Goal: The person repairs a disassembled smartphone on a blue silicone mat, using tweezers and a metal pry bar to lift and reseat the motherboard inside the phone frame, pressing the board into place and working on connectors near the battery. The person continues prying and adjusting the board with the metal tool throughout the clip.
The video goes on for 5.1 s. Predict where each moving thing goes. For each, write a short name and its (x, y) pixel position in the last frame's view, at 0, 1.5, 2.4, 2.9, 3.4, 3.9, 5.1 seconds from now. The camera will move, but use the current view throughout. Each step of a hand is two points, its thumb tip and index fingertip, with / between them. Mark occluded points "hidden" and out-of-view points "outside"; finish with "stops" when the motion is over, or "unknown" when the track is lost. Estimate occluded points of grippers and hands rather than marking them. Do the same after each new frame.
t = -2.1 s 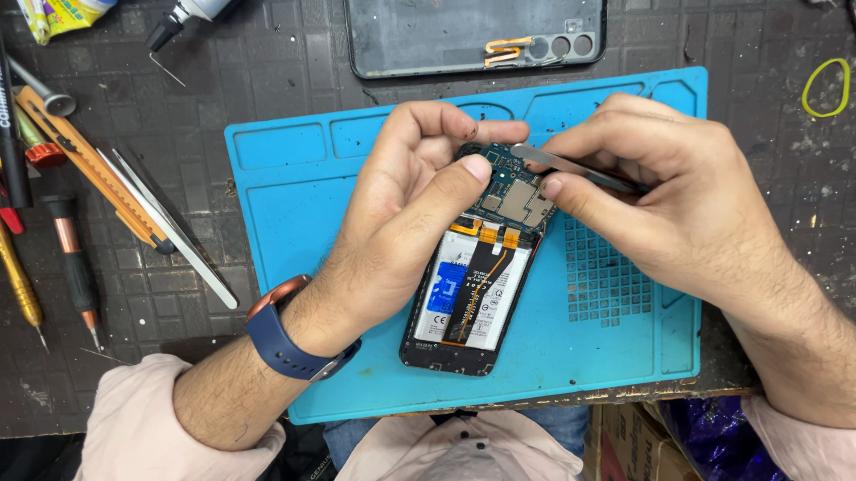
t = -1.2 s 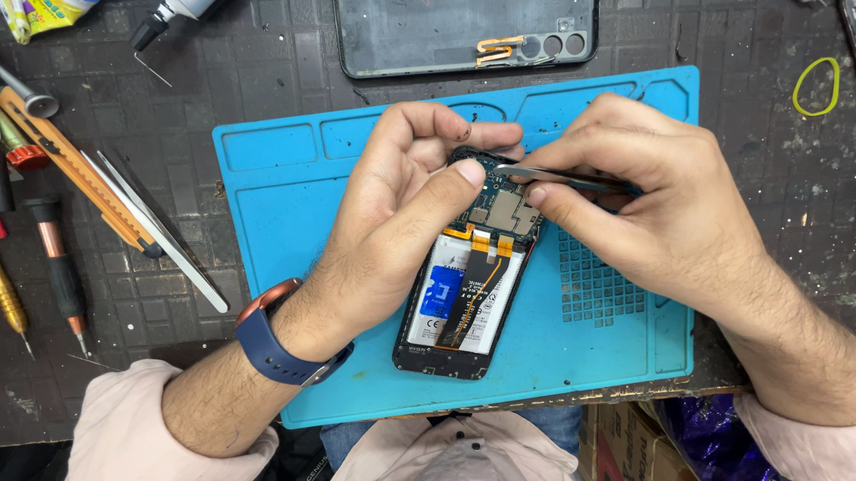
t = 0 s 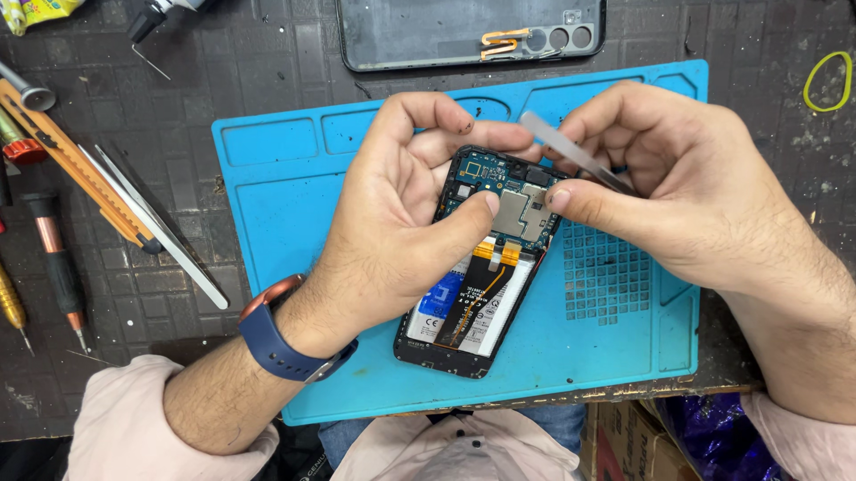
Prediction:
opened smartphone with exposed battery: (479, 263) (476, 232) (482, 234) (480, 234) (477, 234) (480, 238) (483, 230)
long metal tweezers: (582, 158) (627, 244) (594, 160) (592, 165) (659, 137) (645, 150) (640, 141)
left hand: (491, 198)/(469, 131) (480, 163)/(460, 128) (480, 205)/(465, 129) (485, 205)/(467, 129) (499, 205)/(464, 114) (508, 203)/(455, 138) (466, 198)/(492, 113)
right hand: (562, 200)/(560, 152) (536, 233)/(576, 145) (515, 245)/(575, 113) (518, 245)/(570, 126) (570, 194)/(639, 95) (575, 187)/(629, 107) (596, 144)/(622, 96)

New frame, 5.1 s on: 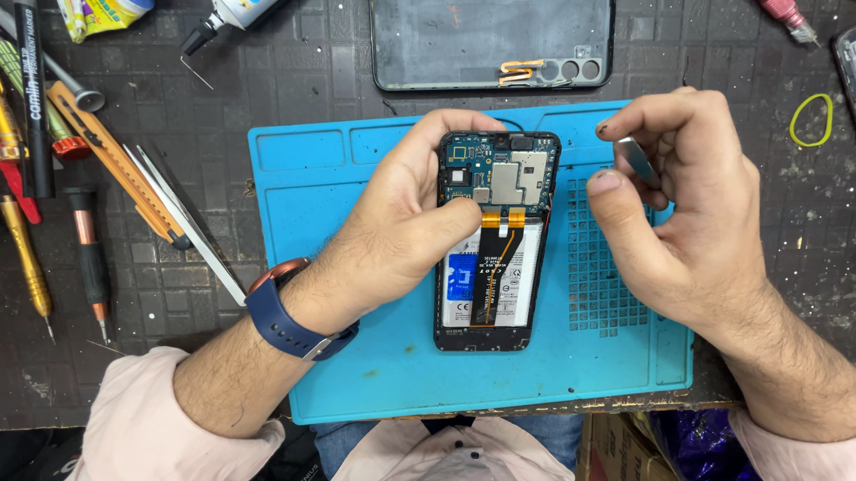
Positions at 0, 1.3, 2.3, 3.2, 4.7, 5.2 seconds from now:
opened smartphone with exposed battery: (492, 242) (492, 242) (498, 243) (502, 245) (493, 243) (457, 250)
long metal tweezers: (641, 166) (638, 159) (597, 143) (589, 149) (643, 118) (636, 170)
left hand: (477, 211)/(504, 134) (484, 210)/(503, 130) (496, 207)/(513, 128) (493, 212)/(521, 156) (494, 205)/(503, 136) (494, 191)/(480, 142)
right hand: (600, 167)/(625, 124) (595, 171)/(625, 136) (580, 183)/(575, 150) (571, 183)/(569, 152) (630, 147)/(615, 134) (575, 178)/(597, 157)

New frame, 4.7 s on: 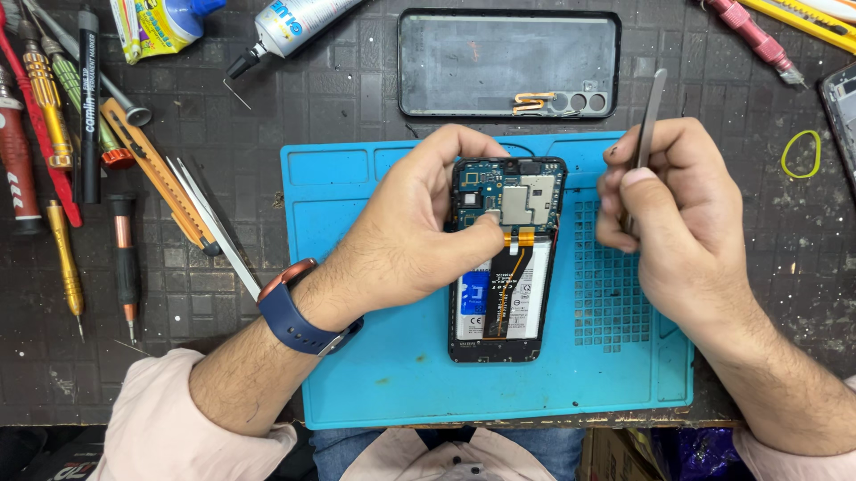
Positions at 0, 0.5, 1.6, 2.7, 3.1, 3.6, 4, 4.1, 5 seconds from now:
opened smartphone with exposed battery: (503, 259) (469, 264) (528, 224) (518, 256) (515, 264) (517, 262) (513, 264) (515, 265) (509, 267)
long metal tweezers: (645, 147) (639, 195) (706, 198) (627, 218) (632, 201) (673, 180) (673, 176) (676, 176) (725, 159)
left hand: (504, 223)/(514, 159) (505, 210)/(494, 165) (482, 196)/(479, 180) (476, 235)/(474, 194) (488, 265)/(497, 211) (491, 279)/(502, 230) (492, 290)/(484, 227) (498, 310)/(475, 228) (447, 331)/(475, 193)
right hand: (632, 173)/(619, 161) (581, 200)/(602, 182) (627, 178)/(661, 148) (569, 217)/(582, 199) (573, 210)/(588, 197) (609, 183)/(629, 166) (607, 180)/(626, 164) (613, 178)/(630, 164) (675, 167)/(677, 145)

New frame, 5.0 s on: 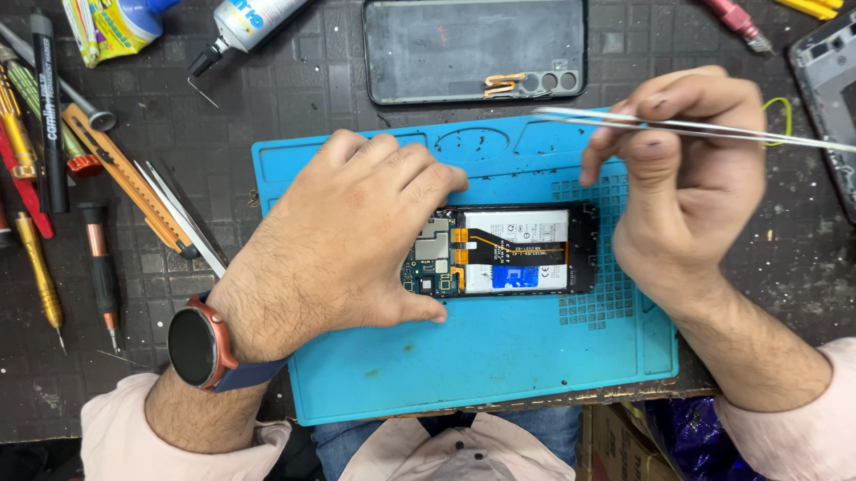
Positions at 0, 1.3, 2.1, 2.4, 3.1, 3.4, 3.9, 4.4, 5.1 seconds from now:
long metal tweezers: (695, 130) (546, 152) (547, 157) (549, 158) (551, 160) (550, 160) (551, 162) stops
left hand: (436, 320)/(454, 180) (427, 233)/(428, 207) (435, 216)/(425, 209) (435, 218)/(425, 211) (435, 220)/(425, 213) (434, 221)/(424, 214) (433, 219)/(424, 215) (429, 220)/(421, 215) (435, 220)/(428, 213)
right hand: (647, 140)/(649, 119) (498, 197)/(504, 168) (496, 200)/(503, 175) (498, 198)/(505, 173) (494, 202)/(506, 173) (494, 201)/(505, 172) (493, 202)/(506, 172) stops

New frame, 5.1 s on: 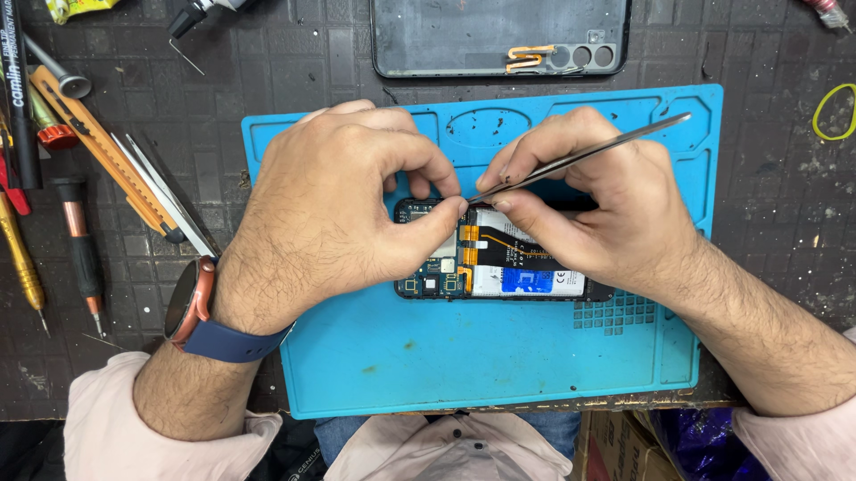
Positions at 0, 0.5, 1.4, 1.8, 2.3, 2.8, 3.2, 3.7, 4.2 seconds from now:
long metal tweezers: (579, 156) (579, 161) (585, 150) (581, 152) (575, 172) (575, 171) (578, 171) (581, 172) (583, 178)
right hand: (504, 197)/(525, 166) (503, 198)/(524, 167) (513, 188)/(529, 156) (511, 192)/(526, 161) (507, 203)/(530, 172) (510, 204)/(533, 172) (510, 204)/(534, 172) (509, 205)/(537, 174) (506, 207)/(534, 181)

